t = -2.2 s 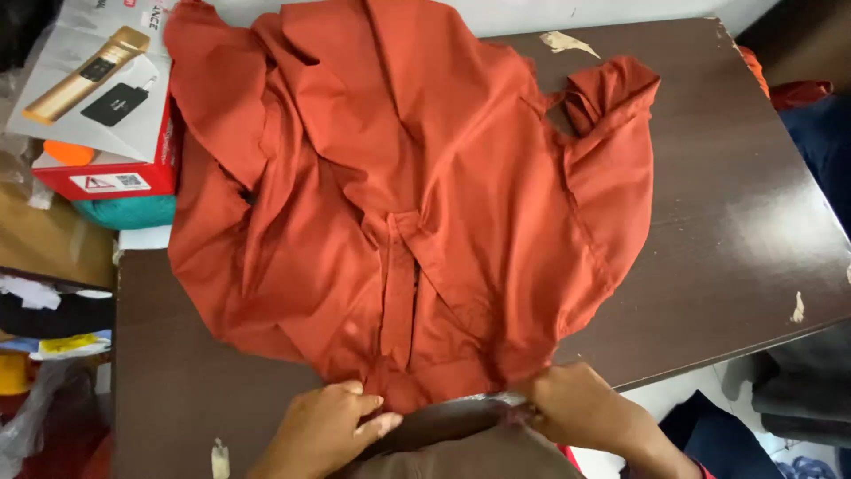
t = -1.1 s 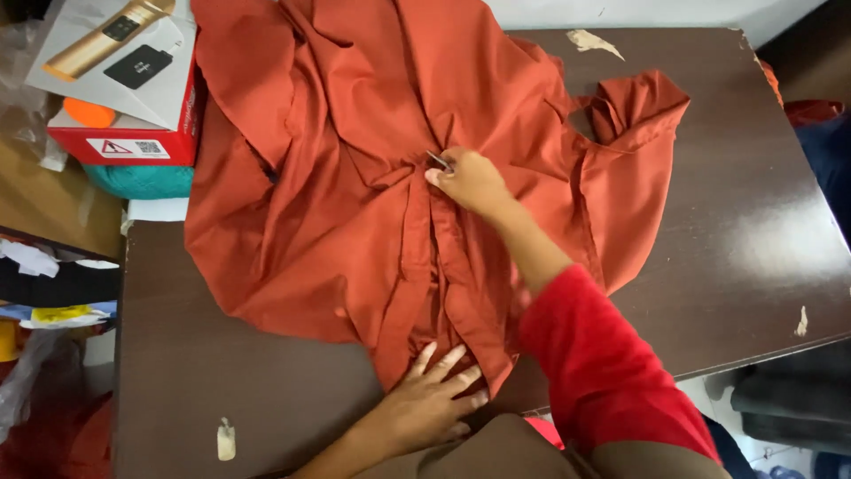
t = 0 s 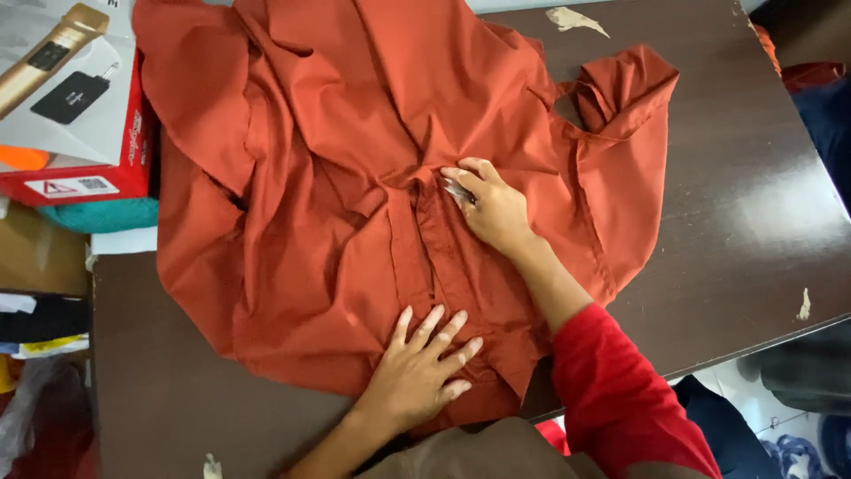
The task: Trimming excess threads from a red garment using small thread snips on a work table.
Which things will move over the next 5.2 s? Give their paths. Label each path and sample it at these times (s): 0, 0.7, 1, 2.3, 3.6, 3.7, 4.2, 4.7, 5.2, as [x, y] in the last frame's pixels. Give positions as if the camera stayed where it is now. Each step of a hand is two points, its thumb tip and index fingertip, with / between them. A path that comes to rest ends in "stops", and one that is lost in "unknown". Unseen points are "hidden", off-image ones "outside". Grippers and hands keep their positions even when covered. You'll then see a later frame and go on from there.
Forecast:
rust-red garment: [392, 193] [395, 180] [395, 177] [391, 171] [401, 216] [400, 218] stops
small metal thread snips: [459, 192] [491, 181] [497, 175] [518, 168] [579, 386] [578, 401] [520, 431] [633, 443] [534, 419]
left hand: [468, 384]/[479, 342] [456, 251]/[450, 240] [445, 243]/[442, 238] [424, 267]/[428, 241] [364, 404]/[376, 383] [366, 401]/[379, 383] [378, 402]/[387, 380] stops
right hand: [462, 196]/[446, 172] [472, 172]/[469, 159] [479, 166]/[475, 158] [501, 155]/[490, 150] [556, 364]/[547, 355] [549, 380]/[540, 370] [512, 420]/[505, 406] [608, 425]/[611, 453] [510, 406]/[511, 417]

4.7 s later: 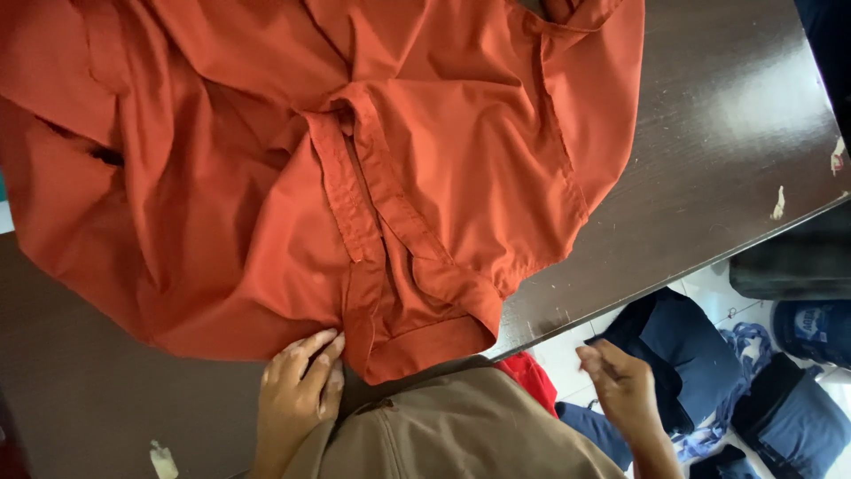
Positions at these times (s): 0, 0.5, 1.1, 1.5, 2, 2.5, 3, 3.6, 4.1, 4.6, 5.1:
rust-red garment: [326, 160] [327, 159] [320, 146] [321, 125] [331, 91] [314, 63] [312, 61] [307, 55] [307, 70] [303, 58] [303, 56]
small metal thread snips: [605, 366] [504, 358] [451, 273] [410, 209] [408, 66] [426, 57] [408, 83] [400, 88] [423, 71] [397, 87] [404, 83]
left hand: [335, 365]/[341, 340] [334, 363]/[344, 340] [339, 362]/[343, 329] [360, 229]/[328, 174] [314, 109]/[308, 76] [355, 82]/[343, 80] [336, 73]/[338, 93] [323, 70]/[327, 83] [322, 77]/[322, 80] [327, 78]/[325, 63] [367, 85]/[345, 50]
right hand: [580, 352]/[584, 377] [479, 348]/[481, 358] [644, 325]/[643, 307] [387, 207]/[380, 185] [384, 77]/[371, 76] [388, 60]/[381, 68] [377, 78]/[377, 91] [362, 93]/[362, 75] [390, 73]/[396, 101] [360, 85]/[360, 61] [372, 78]/[369, 85]

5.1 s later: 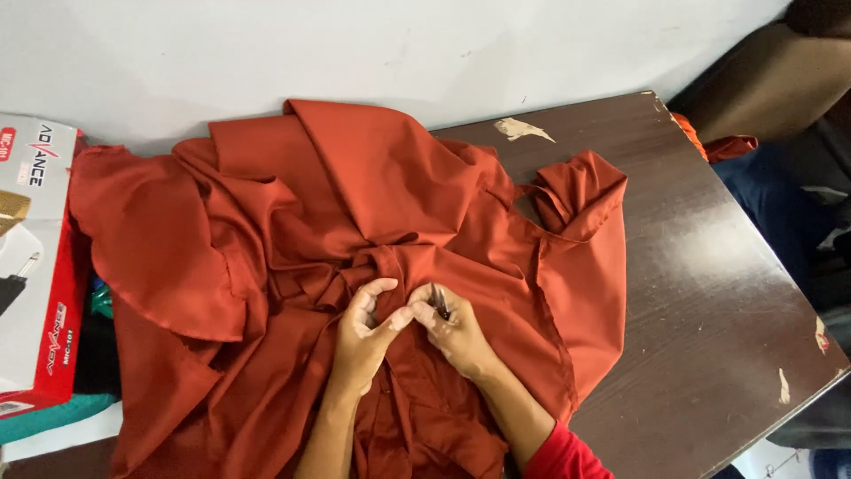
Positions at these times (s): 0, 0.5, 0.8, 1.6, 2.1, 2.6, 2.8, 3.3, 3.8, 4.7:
rust-red garment: [359, 286] [361, 288] [364, 290] [359, 291] [341, 263] [303, 282] [300, 278] [288, 254] [292, 265] [287, 270]
small metal thread snips: [440, 303] [432, 314] [423, 304] [514, 269] [585, 356] [569, 309] [487, 281] [690, 320] [501, 215] [491, 274]
left hand: [411, 311]/[393, 280] [382, 302]/[374, 284] [386, 303]/[382, 284] [413, 388]/[422, 363] [209, 263]/[216, 278] [353, 378]/[340, 320] [344, 359]/[337, 303] [296, 304]/[303, 257] [462, 305]/[459, 266] [433, 311]/[430, 281]
right hand: [413, 301]/[410, 304] [410, 323]/[409, 302] [412, 312]/[422, 297] [487, 267]/[495, 264] [569, 355]/[553, 341] [558, 308]/[552, 300] [477, 294]/[483, 268] [692, 345]/[690, 331] [477, 214]/[480, 227] [480, 272]/[473, 274]

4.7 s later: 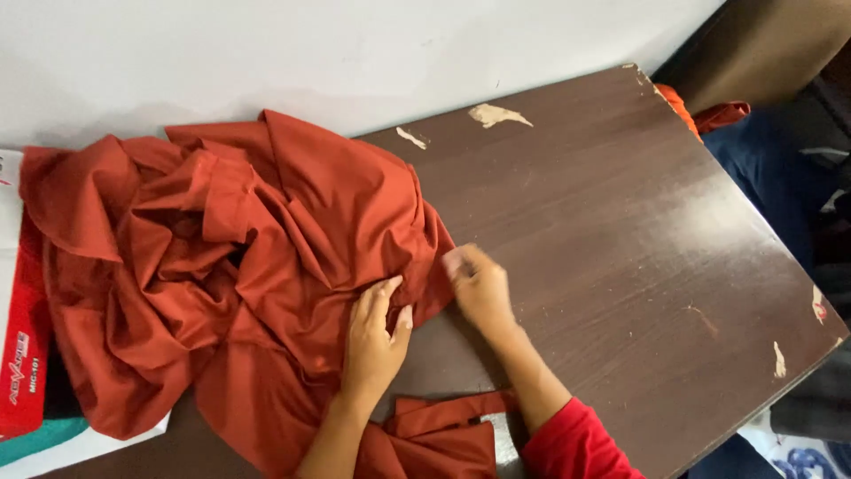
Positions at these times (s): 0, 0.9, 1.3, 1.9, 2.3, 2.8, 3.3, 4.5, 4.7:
rust-red garment: [253, 279] [277, 266] [275, 238] [282, 253] [270, 259] [273, 253] [266, 257] [256, 244] [258, 246]
small metal thread snips: [465, 267] [510, 398] [532, 376] [533, 328] [465, 398] [451, 372] [438, 344] [387, 362] [378, 398]
left hand: [406, 310]/[401, 280] [357, 363]/[341, 325] [332, 263]/[310, 220] [249, 216]/[207, 163] [313, 319]/[325, 295] [361, 368]/[376, 341] [377, 465]/[385, 451] [356, 372]/[362, 353] [339, 371]/[349, 358]
right hand: [455, 266]/[447, 269] [500, 400]/[499, 393] [495, 372]/[504, 353] [502, 331]/[495, 318] [465, 402]/[446, 390] [443, 381]/[447, 367] [425, 347]/[458, 359] [362, 363]/[382, 365] [389, 399]/[361, 396]

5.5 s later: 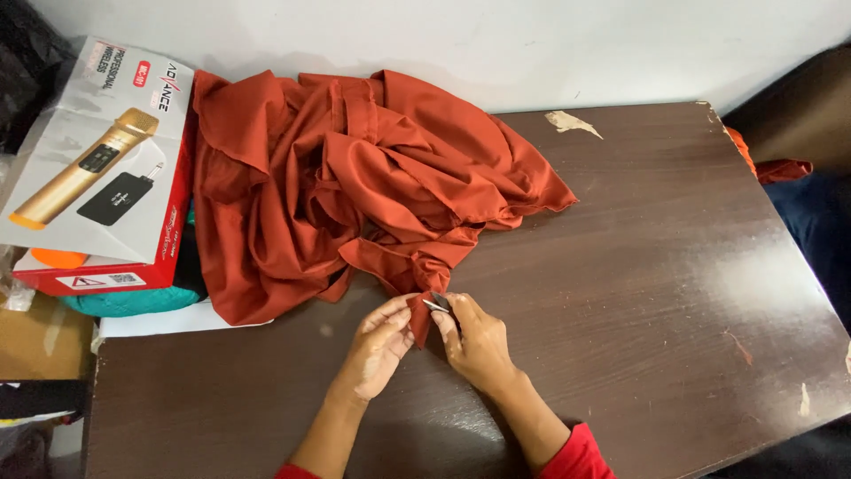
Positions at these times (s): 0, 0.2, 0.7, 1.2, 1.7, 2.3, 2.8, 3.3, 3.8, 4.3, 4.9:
small metal thread snips: [439, 306] [438, 306] [438, 304] [440, 302] [436, 306] [434, 309] [430, 310] [427, 313] [424, 315] [441, 332] [444, 327]
right hand: [440, 313]/[446, 302] [439, 313]/[446, 302] [440, 311]/[444, 302] [442, 312]/[441, 300] [433, 313]/[437, 303] [428, 319]/[435, 308] [425, 321]/[434, 310] [422, 325]/[431, 314] [424, 325]/[431, 320] [417, 331]/[416, 324] [433, 316]/[432, 320]

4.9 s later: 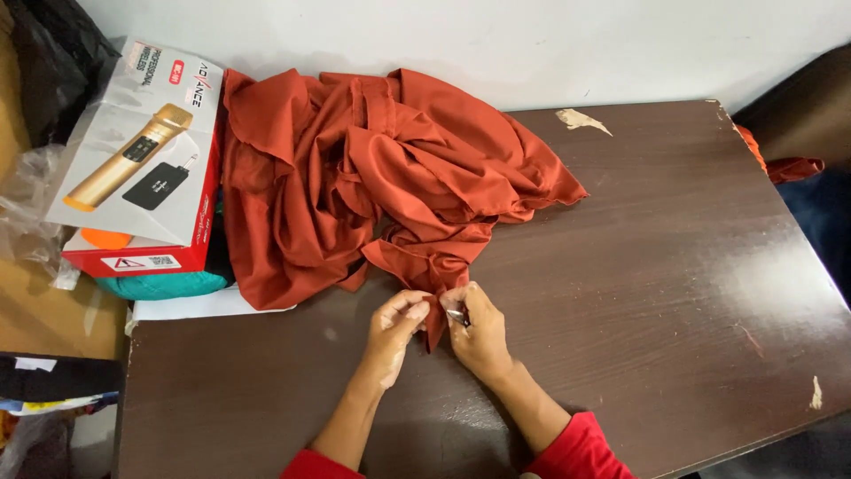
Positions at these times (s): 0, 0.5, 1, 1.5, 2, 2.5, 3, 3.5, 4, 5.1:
small metal thread snips: [459, 314] [461, 316] [448, 309] [450, 293] [479, 295] [477, 297] [468, 311] [445, 303] [461, 299] [449, 303]
left hand: [429, 303]/[432, 294] [431, 301]/[434, 292] [421, 296]/[426, 288] [435, 301]/[439, 291] [421, 299]/[388, 278] [428, 302]/[431, 310] [422, 315]/[416, 323] [408, 305]/[404, 313] [419, 302]/[401, 292] [420, 300]/[419, 281]
right hand: [449, 304]/[448, 307] [440, 305]/[440, 305] [435, 318]/[446, 307] [447, 300]/[443, 315] [449, 299]/[448, 298] [441, 298]/[445, 290] [446, 298]/[444, 297] [432, 309]/[443, 298] [451, 292]/[443, 297] [434, 307]/[441, 296]

